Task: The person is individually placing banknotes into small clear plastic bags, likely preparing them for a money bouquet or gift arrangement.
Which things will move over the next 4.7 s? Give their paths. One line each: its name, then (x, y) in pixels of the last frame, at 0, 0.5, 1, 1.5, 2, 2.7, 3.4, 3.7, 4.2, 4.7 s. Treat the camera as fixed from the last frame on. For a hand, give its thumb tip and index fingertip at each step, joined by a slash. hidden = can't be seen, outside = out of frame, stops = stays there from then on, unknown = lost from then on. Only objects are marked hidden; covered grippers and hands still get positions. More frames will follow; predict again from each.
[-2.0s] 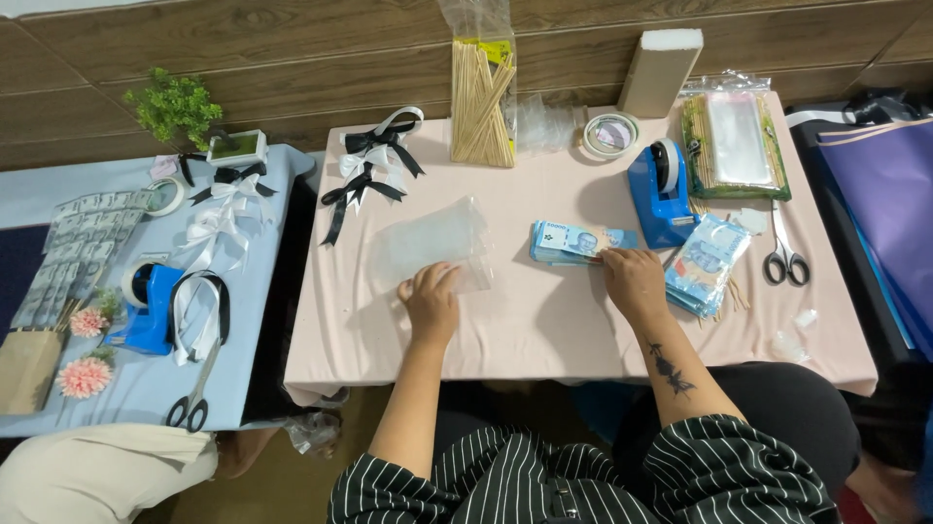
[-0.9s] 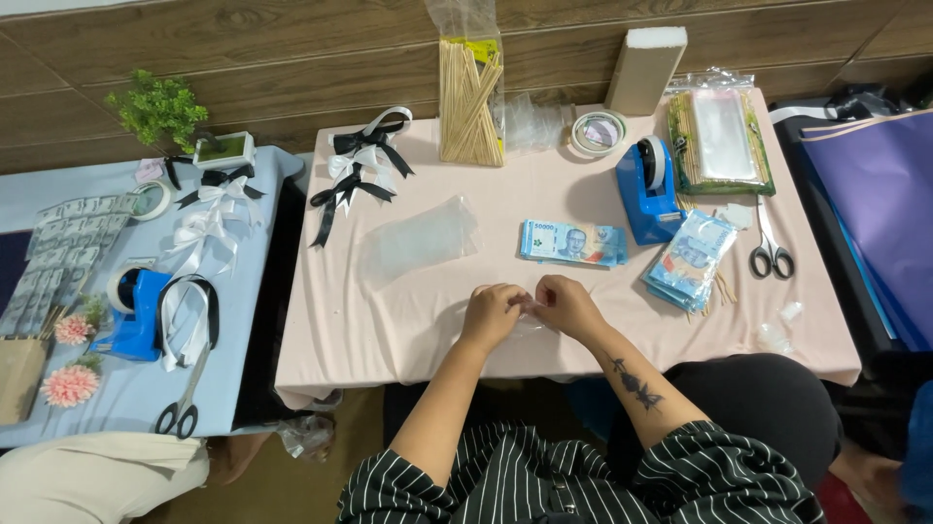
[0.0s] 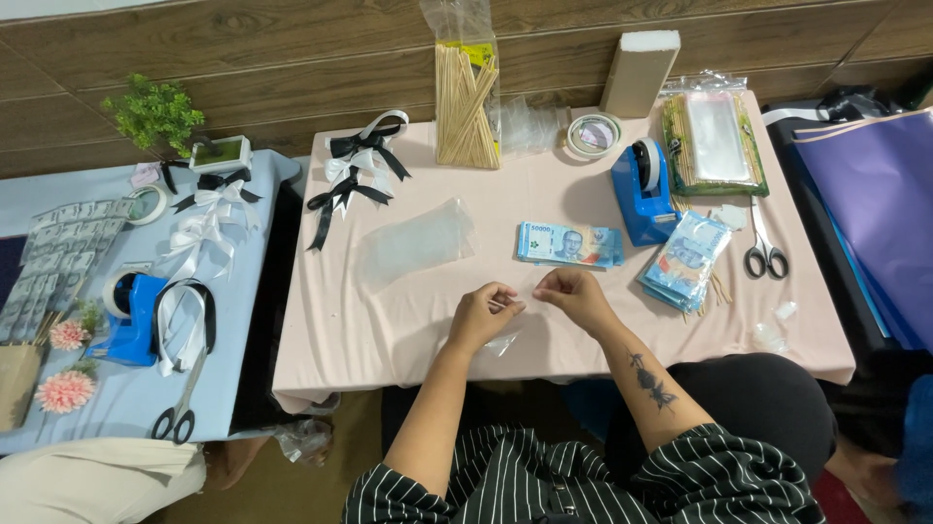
small clear plastic bag: (507, 319) (514, 305) (510, 298) (509, 305) (488, 310) (488, 310) (491, 307) (489, 306) (485, 316) (486, 325)
blue 50,000 rupiah banknote: (570, 243) (570, 243) (570, 243) (570, 243) (570, 244) (560, 272) (578, 289) (567, 262) (555, 282) (549, 297)
left hand: (521, 308)/(514, 298) (487, 304)/(483, 300) (469, 300)/(464, 294) (521, 300)/(519, 295) (502, 297)/(500, 297) (500, 297)/(496, 292) (503, 293)/(500, 290) (502, 291)/(500, 290) (501, 291)/(500, 290) (510, 304)/(506, 303)
right hand: (538, 297)/(537, 292) (548, 291)/(552, 287) (557, 281)/(560, 279) (539, 295)/(541, 290) (582, 271)/(578, 255) (575, 281)/(603, 262) (604, 291)/(604, 276) (587, 274)/(587, 269) (580, 288)/(578, 281) (573, 298)/(569, 290)

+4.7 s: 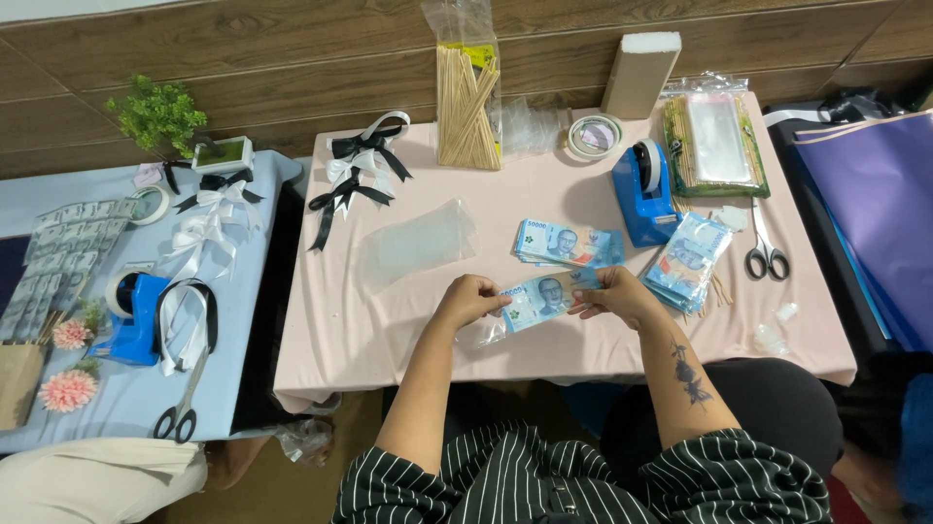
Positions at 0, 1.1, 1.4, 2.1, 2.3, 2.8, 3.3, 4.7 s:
small clear plastic bag: (485, 325) (491, 324) (492, 317) (483, 308) (473, 297) (458, 288) (449, 290) (447, 291)
blue 50,000 rupiah banknote: (548, 297) (547, 297) (546, 297) (553, 264) (545, 265) (541, 271) (535, 276) (533, 280)
left hand: (509, 303)/(506, 303) (509, 294)/(515, 286) (515, 290)/(516, 287) (520, 295)/(510, 317) (505, 285)/(503, 281) (506, 284)/(479, 264) (506, 287)/(484, 269) (494, 280)/(498, 281)
right hand: (572, 298)/(569, 290) (570, 297)/(566, 289) (569, 297)/(565, 289) (572, 276)/(572, 270) (566, 277)/(566, 272) (560, 280)/(562, 276) (555, 286)/(556, 278) (552, 290)/(551, 278)

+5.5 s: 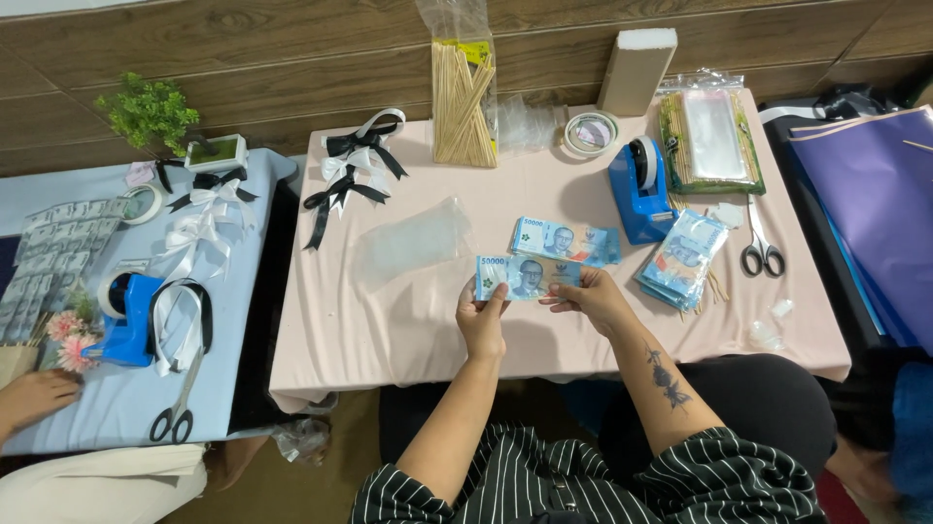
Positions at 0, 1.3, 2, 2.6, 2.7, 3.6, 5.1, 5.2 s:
small clear plastic bag: (442, 291) (461, 290) (464, 290) (449, 292) (449, 292) (450, 289) (459, 284) (459, 284)
left hand: (505, 282)/(481, 274) (520, 290)/(502, 281) (527, 292)/(505, 284) (511, 283)/(495, 277) (509, 282)/(492, 277) (514, 287)/(489, 277) (527, 291)/(490, 274) (529, 291)/(490, 272)
right hand: (548, 289)/(548, 278) (531, 294)/(539, 289) (541, 297)/(543, 283) (544, 276)/(562, 266) (545, 286)/(554, 272) stops

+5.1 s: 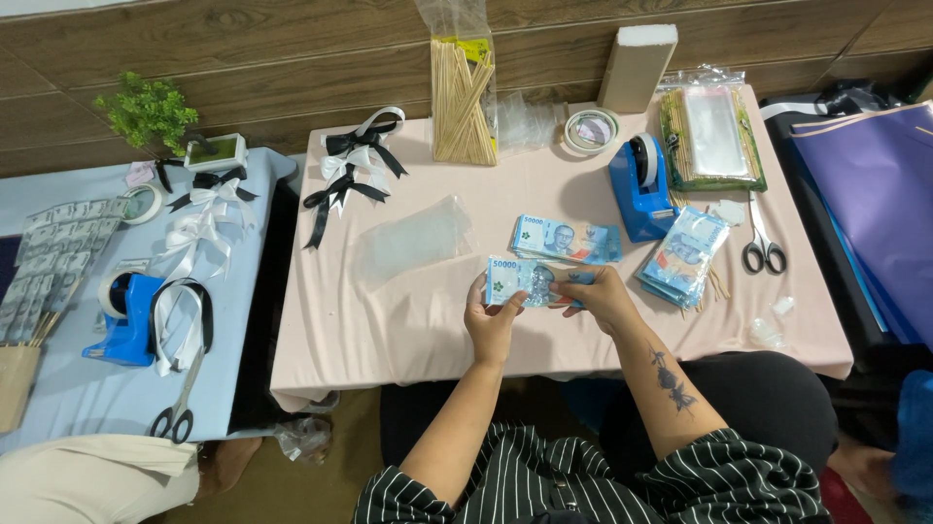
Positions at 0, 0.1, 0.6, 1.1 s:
left hand: (528, 290)/(490, 272) (529, 290)/(491, 270) (526, 289)/(494, 272) (540, 295)/(512, 278)

